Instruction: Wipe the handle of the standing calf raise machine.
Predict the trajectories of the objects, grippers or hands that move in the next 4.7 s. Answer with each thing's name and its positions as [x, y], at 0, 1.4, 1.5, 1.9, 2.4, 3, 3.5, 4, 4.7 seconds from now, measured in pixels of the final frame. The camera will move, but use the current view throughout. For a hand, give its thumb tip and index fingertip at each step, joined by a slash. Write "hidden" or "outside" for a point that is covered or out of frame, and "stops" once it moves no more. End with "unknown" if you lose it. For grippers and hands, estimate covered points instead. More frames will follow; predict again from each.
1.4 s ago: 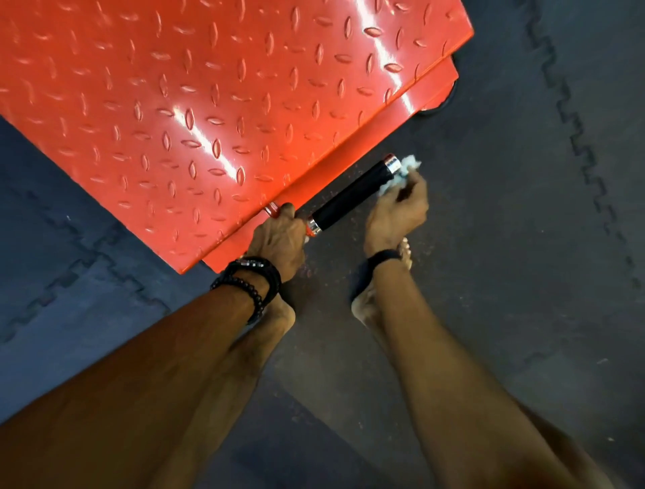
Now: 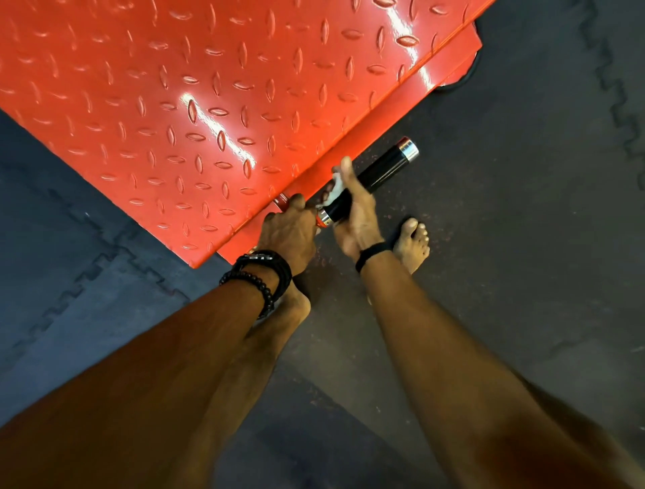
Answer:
crumpled white wipe: [336, 187] [328, 202] [325, 206] [332, 198] [343, 218] [398, 176] [403, 275] hidden hidden
left hand: [310, 228]/[311, 217] [307, 231]/[308, 217] [306, 230]/[308, 217] [308, 230]/[310, 217] [306, 229]/[308, 216] [309, 230]/[310, 214] [309, 300]/[312, 284] unknown
right hand: [340, 158]/[333, 174] [335, 198]/[342, 198] [332, 202]/[338, 200] [339, 210]/[345, 215] [357, 223]/[359, 214] [386, 195]/[377, 179] [399, 293]/[398, 267] unknown

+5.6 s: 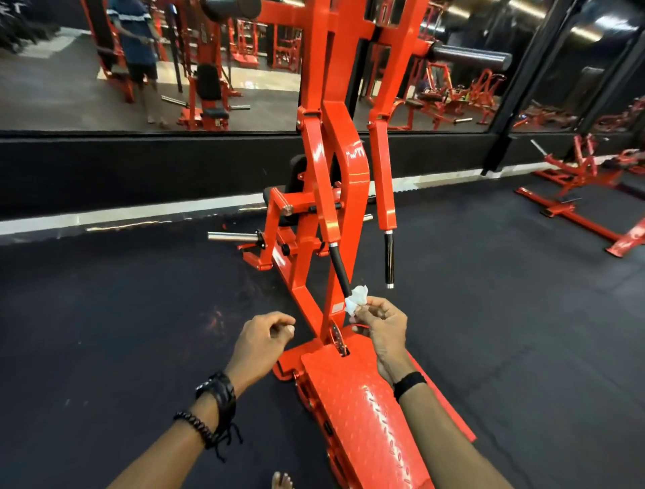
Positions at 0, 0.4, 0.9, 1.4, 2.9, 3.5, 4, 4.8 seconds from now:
crumpled white wipe: [356, 299] [380, 245] [384, 237] [340, 257] [348, 269] [347, 285] [345, 294] [342, 258]
left hand: [291, 326]/[298, 322] [323, 246]/[327, 241] [323, 234]/[324, 234] [319, 231]/[334, 221] [318, 233]/[333, 229] stops
right hand: [358, 310]/[359, 303] [381, 254]/[382, 249] [383, 246]/[383, 241] [337, 258]/[341, 256] [347, 267]/[345, 270] [345, 285]/[345, 285] [340, 295]/[342, 293] [345, 254]/[341, 257]

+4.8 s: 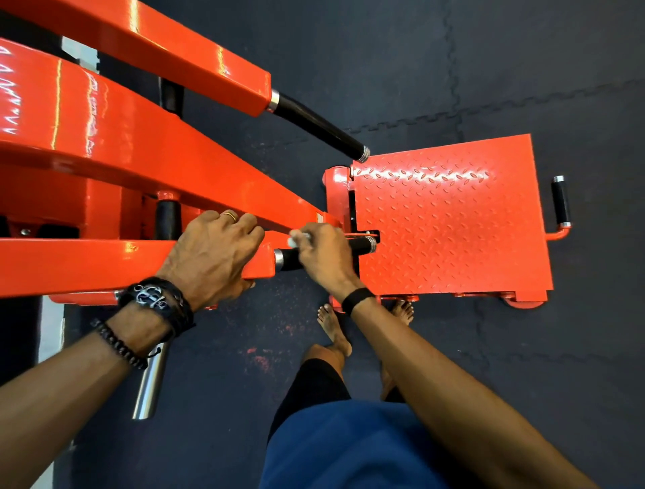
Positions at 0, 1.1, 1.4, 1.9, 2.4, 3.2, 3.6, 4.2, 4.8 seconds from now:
crumpled white wipe: [296, 239] [284, 238] [281, 237] [320, 250] [368, 255] [286, 245] [354, 263] [324, 269] [296, 269]
left hand: [240, 291]/[239, 251] [245, 286]/[244, 251] [242, 287]/[242, 250] [240, 290]/[239, 248] [241, 284]/[238, 250] [245, 285]/[239, 249] [243, 285]/[240, 249] [242, 280]/[240, 246] [251, 273]/[245, 244]
right hand: [293, 233]/[293, 240] [342, 231]/[355, 228] [282, 236]/[289, 249] [320, 248]/[318, 252] [355, 256]/[350, 251] [283, 270]/[284, 253] [336, 266]/[342, 261] [313, 272]/[310, 268] [292, 262]/[284, 273]

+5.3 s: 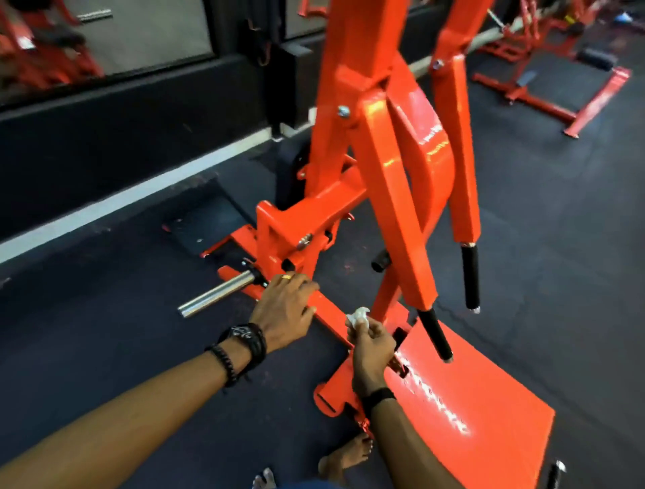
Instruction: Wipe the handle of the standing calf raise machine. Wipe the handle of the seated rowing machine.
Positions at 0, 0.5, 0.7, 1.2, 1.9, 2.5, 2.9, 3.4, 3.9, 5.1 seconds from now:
crumpled white wipe: [358, 318] [226, 265] [206, 252] [215, 194] [322, 165] outside hidden hidden hidden outside
left hand: [311, 313]/[314, 292] [157, 290]/[151, 271] [147, 277]/[142, 258] [183, 227]/[178, 204] [265, 234]/[242, 196] outside unknown
right hand: [362, 316]/[354, 320] [231, 267]/[222, 266] [214, 254]/[203, 254] [223, 197]/[212, 195] [345, 172]/[328, 167] outside unknown

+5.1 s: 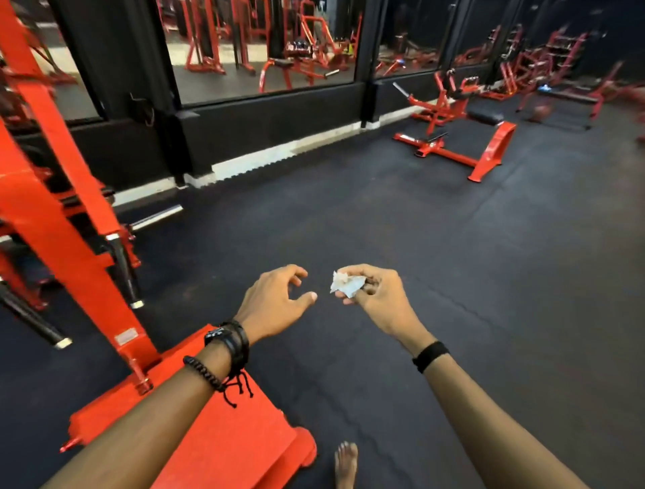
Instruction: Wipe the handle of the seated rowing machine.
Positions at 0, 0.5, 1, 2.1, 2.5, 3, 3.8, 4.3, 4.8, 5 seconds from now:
crumpled white wipe: [347, 283] [342, 169] [288, 127] [167, 128] [129, 148] [120, 216] [107, 252] [111, 252] [103, 246] [113, 250]
left hand: [318, 291]/[309, 272] [328, 193]/[320, 187] [279, 149]/[271, 147] [173, 141]/[166, 148] [143, 162]/[138, 170] [140, 236]/[123, 242] [127, 258]/[114, 260] stops
right hand: [354, 286]/[341, 273] [345, 175]/[342, 168] [288, 130]/[287, 126] [170, 129]/[166, 126] [132, 149]/[126, 145] [122, 218]/[115, 214] [109, 249]/[107, 251] [116, 250]/[114, 251] [109, 247]/[109, 247] [115, 248]/[114, 249]

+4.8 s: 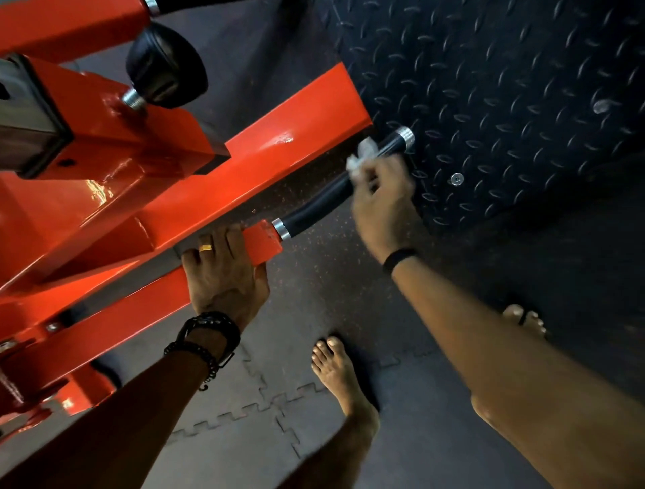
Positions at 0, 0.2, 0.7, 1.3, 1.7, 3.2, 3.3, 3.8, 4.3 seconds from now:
crumpled white wipe: [361, 157] [298, 215] [307, 237] [294, 211] [354, 159] hidden hidden hidden [387, 150]
right hand: [346, 184]/[348, 183] [307, 220]/[308, 217] [309, 238]/[311, 227] [299, 236]/[303, 217] [358, 189]/[358, 169] [330, 178]/[320, 181] [285, 206]/[273, 200] [337, 174]/[328, 175] [393, 164]/[388, 150]

